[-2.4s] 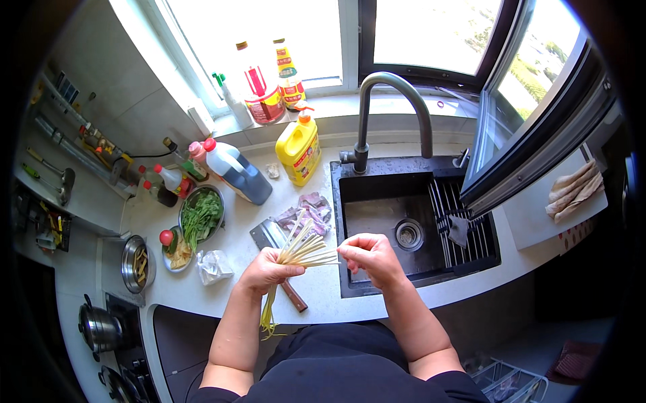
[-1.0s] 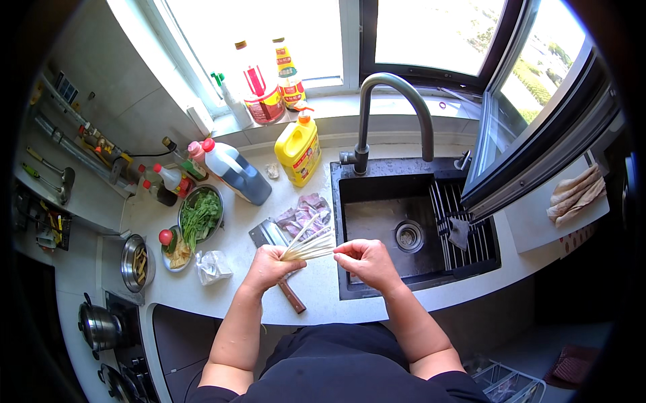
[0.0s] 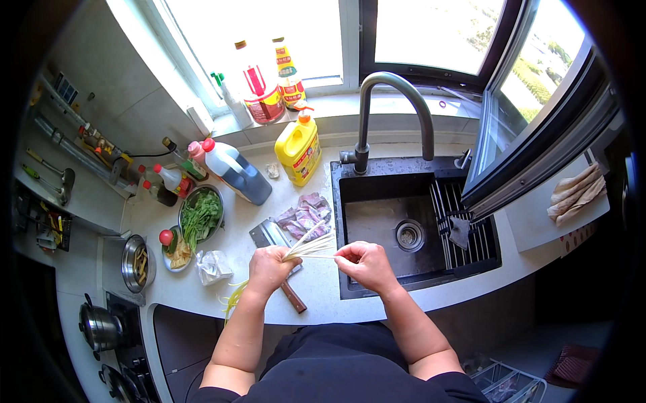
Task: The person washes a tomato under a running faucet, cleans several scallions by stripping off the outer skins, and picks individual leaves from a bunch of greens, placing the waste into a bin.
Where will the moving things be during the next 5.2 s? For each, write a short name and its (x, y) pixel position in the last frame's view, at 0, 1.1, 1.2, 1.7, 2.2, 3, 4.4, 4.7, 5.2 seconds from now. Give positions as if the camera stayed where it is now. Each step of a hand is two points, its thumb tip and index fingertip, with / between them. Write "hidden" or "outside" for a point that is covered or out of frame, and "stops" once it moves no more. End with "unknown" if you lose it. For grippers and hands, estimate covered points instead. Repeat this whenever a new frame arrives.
bunch of yellow chives: (283, 259) (270, 261) (270, 263) (283, 267) (285, 264) (296, 217) outside outside outside
left hand: (297, 261)/(293, 257) (289, 273)/(289, 262) (291, 275)/(291, 266) (302, 277)/(301, 273) (304, 273)/(299, 269) (284, 181)/(298, 183) outside outside outside
right hand: (338, 259)/(339, 256) (355, 250)/(350, 248) (352, 250)/(347, 250) (339, 260)/(337, 261) (343, 271)/(342, 268) (372, 239)/(373, 235) outside outside outside

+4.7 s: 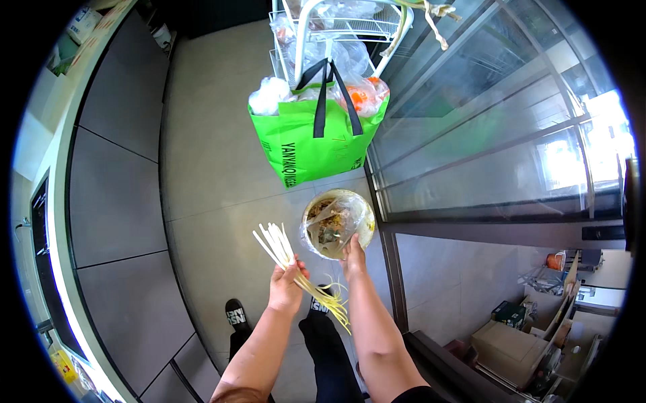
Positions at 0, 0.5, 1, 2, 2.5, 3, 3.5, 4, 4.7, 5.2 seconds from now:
bunch of yellow chives: (299, 277) (268, 301) hidden (61, 329) hidden hidden hidden hidden hidden hidden
left hand: (292, 262)/(295, 257) (261, 285)/(272, 280) unknown
right hand: (355, 235)/(351, 236) (288, 269)/(276, 257) unknown

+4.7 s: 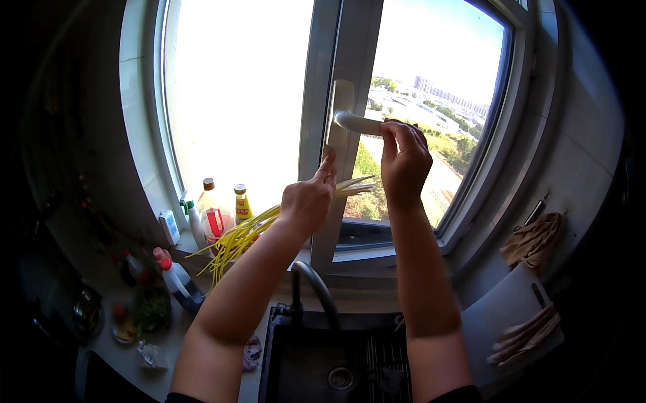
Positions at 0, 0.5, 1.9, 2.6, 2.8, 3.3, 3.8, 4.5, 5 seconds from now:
bunch of yellow chives: (281, 211) (287, 196) (283, 314) (303, 381) (303, 378) (303, 376) (303, 375) (318, 370) (310, 371)
window sash with white handle: (424, 126) (413, 124) (397, 207) stops
left hand: (319, 192)/(327, 174) (321, 174)/(326, 150) (278, 315)/(280, 296) (287, 343)/(284, 323) (271, 331)/(274, 312) (268, 327)/(272, 309) (286, 330)/(278, 312) (322, 368)/(317, 377) (318, 371)/(312, 373)
right hand: (388, 128)/(389, 127) (361, 112)/(361, 110) (410, 301)/(410, 285) (331, 352)/(323, 357) (331, 343)/(324, 349) (329, 341)/(323, 346) (327, 342)/(321, 346) (336, 340)/(322, 345) (338, 340)/(323, 343)

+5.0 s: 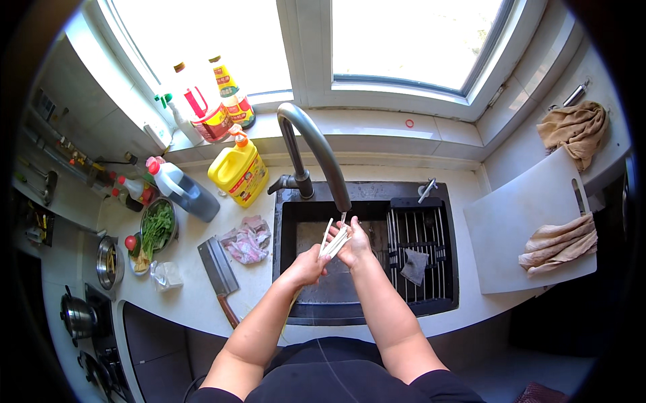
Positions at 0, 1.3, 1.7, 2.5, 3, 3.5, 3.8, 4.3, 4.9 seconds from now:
left hand: (331, 256)/(326, 259) (328, 247)/(331, 261) (332, 251)/(332, 265) (336, 230)/(334, 246) (340, 225)/(339, 246) (337, 234)/(337, 241) (333, 230)/(334, 239) (334, 251)/(334, 258) (330, 248)/(331, 257)
right hand: (353, 216)/(337, 220) (350, 217)/(337, 220) (347, 215)/(339, 222) (345, 214)/(336, 212) (345, 211)/(333, 219) (337, 220)/(327, 222) (339, 222)/(323, 228) (339, 223)/(330, 220) (332, 232)/(328, 227)

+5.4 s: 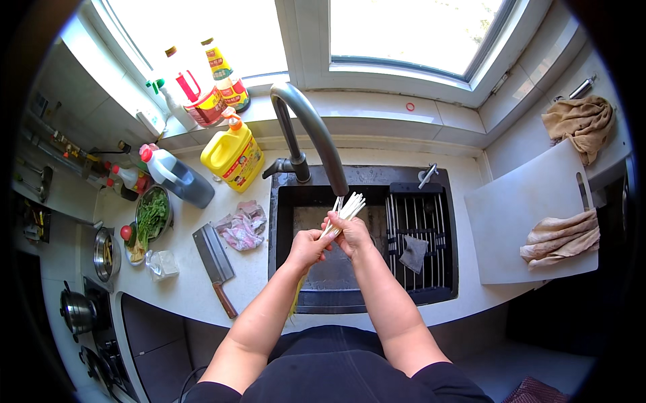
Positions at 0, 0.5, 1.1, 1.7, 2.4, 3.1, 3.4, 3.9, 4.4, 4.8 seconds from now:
bunch of yellow chives: (322, 240) (321, 243) (318, 240) (317, 242) (323, 251) (314, 253) (319, 243) (335, 222) (341, 217) (334, 215)
left hand: (333, 232)/(333, 244) (322, 226)/(329, 238) (327, 231)/(326, 232) (327, 226)/(326, 237) (327, 224)/(333, 239) (328, 226)/(332, 241) (332, 232)/(333, 236) (340, 217)/(343, 217) (335, 216)/(338, 228) (328, 218)/(331, 228)
right hand: (332, 211)/(331, 214) (328, 218)/(327, 211) (330, 214)/(330, 210) (331, 215)/(331, 215) (334, 200)/(326, 209) (349, 193)/(324, 202) (352, 191)/(346, 190) (351, 188)/(343, 184) (356, 179)/(350, 176) (337, 193)/(332, 189)

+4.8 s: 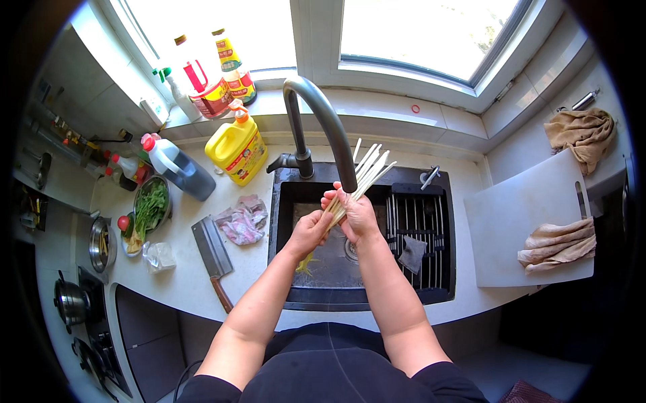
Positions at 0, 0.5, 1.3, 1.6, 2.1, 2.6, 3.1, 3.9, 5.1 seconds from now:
bunch of yellow chives: (336, 213) (326, 211) (341, 219) (341, 218) (337, 213) (332, 217) (325, 202) (330, 199) (323, 194)
left hand: (331, 215)/(332, 225) (331, 202)/(340, 200) (336, 176)/(339, 198) (320, 169)/(339, 193) (331, 193)/(336, 194) (325, 197)/(329, 196) (330, 197)/(324, 185) (337, 196)/(335, 189) (328, 192)/(326, 185)
right hand: (340, 190)/(335, 186) (318, 206)/(315, 214) (349, 216)/(336, 227) (353, 216)/(341, 229) (336, 212)/(331, 222) (336, 225)/(332, 234) (339, 210)/(333, 220) (342, 211)/(342, 217) (347, 206)/(346, 221)

